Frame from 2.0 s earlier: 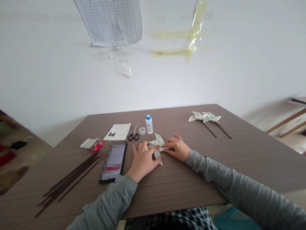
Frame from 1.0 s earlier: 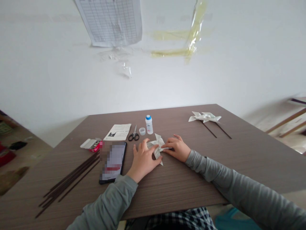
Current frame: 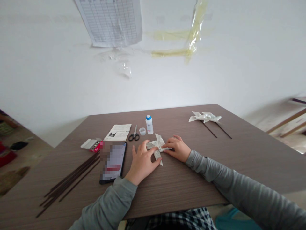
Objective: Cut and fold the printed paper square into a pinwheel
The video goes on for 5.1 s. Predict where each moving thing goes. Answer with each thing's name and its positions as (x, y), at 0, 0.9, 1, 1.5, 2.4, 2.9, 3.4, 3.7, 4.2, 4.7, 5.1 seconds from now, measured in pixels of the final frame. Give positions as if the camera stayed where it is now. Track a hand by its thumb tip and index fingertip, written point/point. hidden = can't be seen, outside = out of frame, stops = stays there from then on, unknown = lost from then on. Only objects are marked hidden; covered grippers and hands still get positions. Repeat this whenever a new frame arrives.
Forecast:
left hand: (157, 159)/(158, 149) (155, 157)/(156, 145) (154, 156)/(155, 145) (139, 150)/(142, 146) (92, 143)/(96, 148) (91, 143)/(95, 147) (95, 145)/(97, 149) (91, 144)/(96, 149) (92, 146)/(97, 149) (95, 144)/(98, 145) (91, 145)/(97, 149)
right hand: (163, 150)/(159, 148) (169, 143)/(166, 140) stops

